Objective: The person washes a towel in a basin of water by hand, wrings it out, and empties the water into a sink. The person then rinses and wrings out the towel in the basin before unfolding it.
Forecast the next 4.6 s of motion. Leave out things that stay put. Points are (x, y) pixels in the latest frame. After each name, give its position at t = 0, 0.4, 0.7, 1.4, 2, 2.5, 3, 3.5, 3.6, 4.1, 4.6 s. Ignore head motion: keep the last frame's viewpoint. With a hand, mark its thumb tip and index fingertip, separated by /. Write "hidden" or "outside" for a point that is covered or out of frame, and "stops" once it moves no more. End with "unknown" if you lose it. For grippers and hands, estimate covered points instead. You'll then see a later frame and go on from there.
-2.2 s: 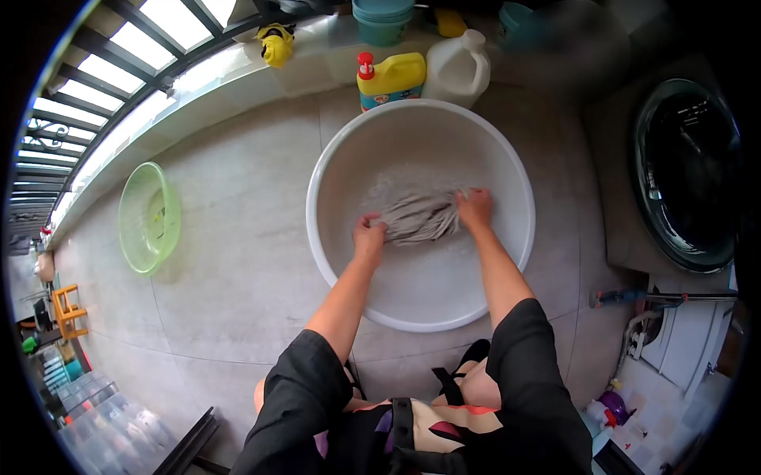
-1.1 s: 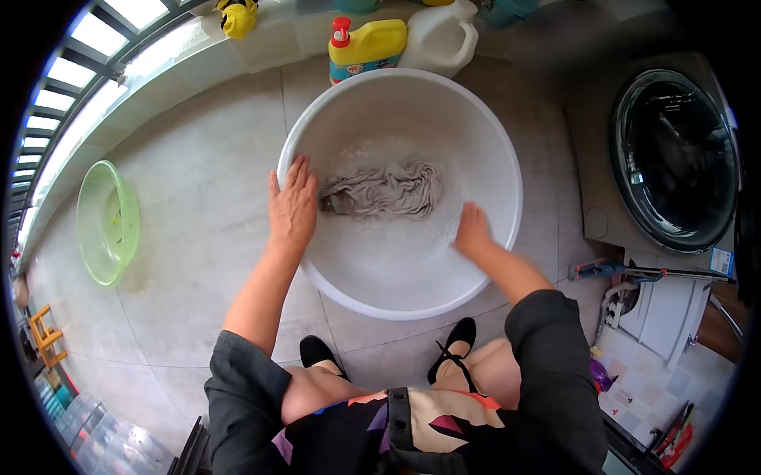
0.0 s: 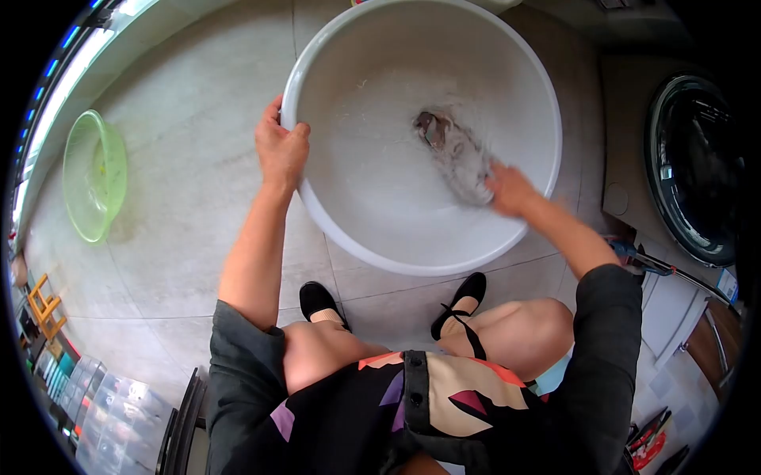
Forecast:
grey towel: (459, 157) (355, 168) (408, 80) (403, 163) (431, 137) (434, 147) (399, 149) (425, 141) (423, 133) (428, 140) (434, 143)
large white plastic basin: (421, 135) (426, 150) stops
left hand: (300, 124)/(291, 97) (312, 127)/(291, 105) (306, 132)/(283, 110) (374, 130)/(375, 138) (392, 156)/(380, 154) (385, 155)/(373, 148) (431, 176)/(407, 171) (417, 165)/(397, 144) (426, 163)/(405, 152) (424, 159)/(412, 143) (425, 159)/(417, 140)
right hand: (493, 198)/(490, 185) (321, 166)/(328, 168) (460, 57)/(450, 60) (400, 159)/(407, 142) (420, 157)/(435, 139) (475, 142)/(491, 139) (424, 165)/(446, 137) (452, 139)/(466, 125) (438, 148)/(453, 132) (462, 135)/(475, 129) (453, 128)/(463, 122)

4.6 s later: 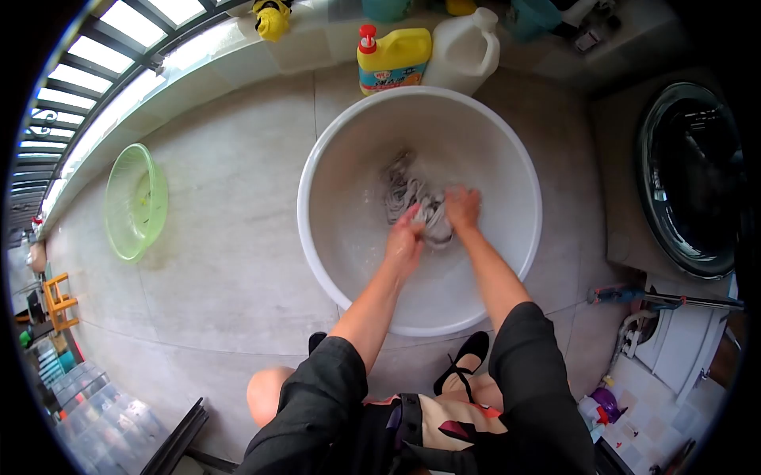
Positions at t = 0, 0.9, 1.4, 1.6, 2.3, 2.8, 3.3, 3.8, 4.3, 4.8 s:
grey towel: (419, 204) (427, 220) (400, 207) (372, 211) (374, 218) (381, 213) (392, 205) (396, 202) (409, 200) (407, 203)
left hand: (417, 220)/(413, 204) (423, 260)/(452, 261) (396, 229)/(404, 207) (388, 202)/(388, 201) (393, 213)/(396, 214) (398, 204)/(397, 204) (412, 205)/(408, 201) (414, 207)/(404, 204) (411, 209)/(404, 200) (415, 216)/(414, 203)
right hand: (446, 193)/(456, 187) (427, 203)/(423, 200) (432, 215)/(456, 194) (390, 230)/(402, 203) (383, 237)/(387, 230) (400, 230)/(406, 214) (417, 219)/(427, 203) (436, 204)/(444, 194) (444, 189)/(450, 188) (439, 187)/(448, 191)

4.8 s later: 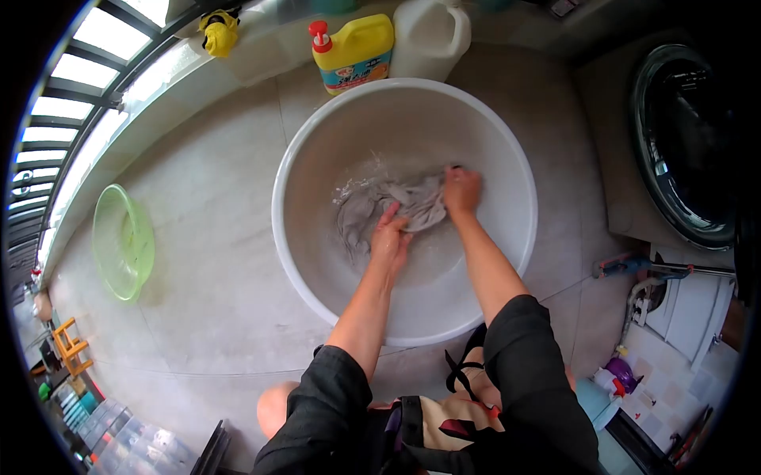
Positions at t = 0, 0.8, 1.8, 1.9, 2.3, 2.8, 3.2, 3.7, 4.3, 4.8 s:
grey towel: (392, 204) (367, 215) (393, 209) (372, 218) (427, 219) (414, 208) (399, 210) (384, 218) (379, 203) (378, 209)
left hand: (402, 218)/(399, 204) (387, 203)/(385, 194) (413, 225)/(397, 217) (399, 215)/(392, 205) (421, 234)/(429, 209) (367, 235)/(368, 210) (393, 222)/(385, 203) (400, 221)/(398, 206) (399, 219)/(391, 196) (392, 209)/(393, 195)
right hand: (424, 182)/(434, 183) (387, 232)/(395, 220) (429, 206)/(440, 202) (403, 234)/(410, 225) (448, 211)/(454, 198) (454, 206)/(452, 189) (440, 211)/(441, 181) (422, 192)/(427, 185) (423, 182)/(430, 180) (408, 184)/(412, 195)

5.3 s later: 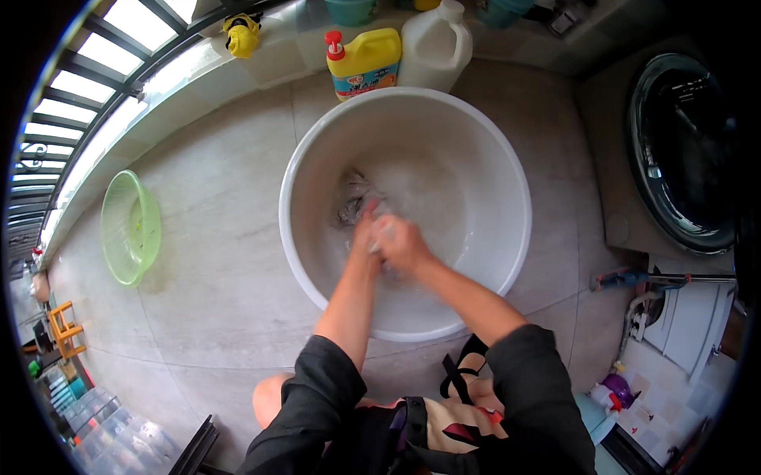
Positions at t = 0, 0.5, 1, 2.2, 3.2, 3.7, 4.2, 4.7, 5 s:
grey towel: (363, 207) (391, 200) (356, 210) (360, 206) (395, 207) (395, 203) (420, 267) (419, 231) (422, 220)
left hand: (386, 212)/(388, 206) (350, 203)/(327, 189) (366, 201)/(382, 204) (384, 209)/(401, 208) (383, 208)/(374, 197) (372, 215)/(362, 210) (395, 216)/(403, 207) (388, 216)/(415, 208) (437, 254)/(408, 216)
right hand: (376, 234)/(381, 229) (440, 216)/(446, 186) (377, 248)/(376, 220) (380, 240)/(388, 223) (448, 205)/(450, 194) (442, 214)/(432, 197) (441, 306)/(420, 297) (444, 193)/(430, 188) (423, 194)/(422, 188)

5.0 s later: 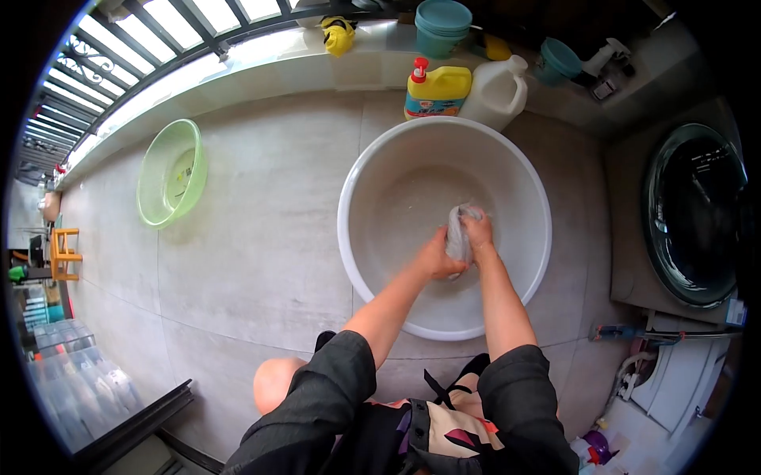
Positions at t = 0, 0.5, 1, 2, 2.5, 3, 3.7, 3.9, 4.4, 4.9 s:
grey towel: (459, 234) (451, 239) (462, 256) (470, 269) (460, 276) (441, 214) (507, 253) (503, 280) (466, 282) (420, 219)
left hand: (468, 263)/(448, 227) (452, 254)/(440, 223) (460, 235)/(476, 241) (482, 247)/(490, 253) (475, 256)/(470, 243) (427, 192)/(440, 196) (502, 249)/(515, 231) (503, 290)/(515, 278) (478, 334)/(479, 325) (428, 213)/(428, 203)
right hand: (464, 212)/(463, 209) (453, 220)/(462, 217) (489, 218)/(468, 196) (464, 219)/(450, 211) (454, 226)/(450, 212) (440, 238)/(447, 215) (487, 202)/(470, 192) (478, 221)/(459, 208) (455, 248)/(433, 241) (457, 255)/(461, 245)

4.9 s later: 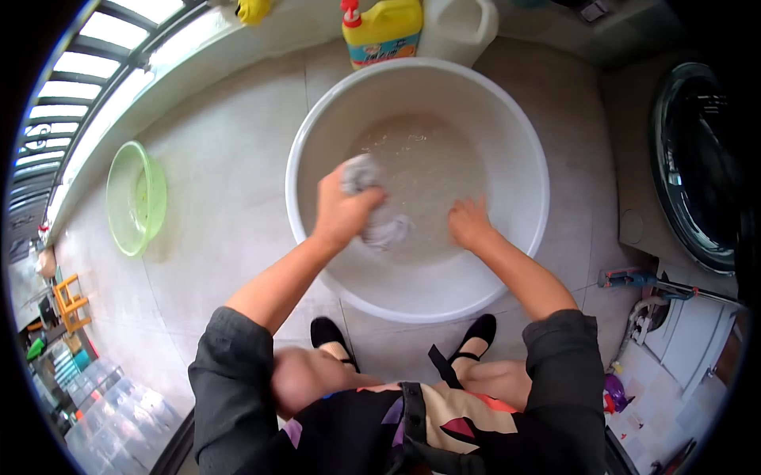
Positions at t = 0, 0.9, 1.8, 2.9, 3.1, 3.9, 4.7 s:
grey towel: (373, 205) (306, 327) hidden hidden hidden hidden hidden
large white plastic basin: (417, 190) (449, 265) (671, 422) hidden hidden hidden hidden
left hand: (382, 195)/(379, 183) (303, 297)/(307, 275) unknown
right hand: (437, 222)/(441, 208) (558, 294)/(573, 273) unknown

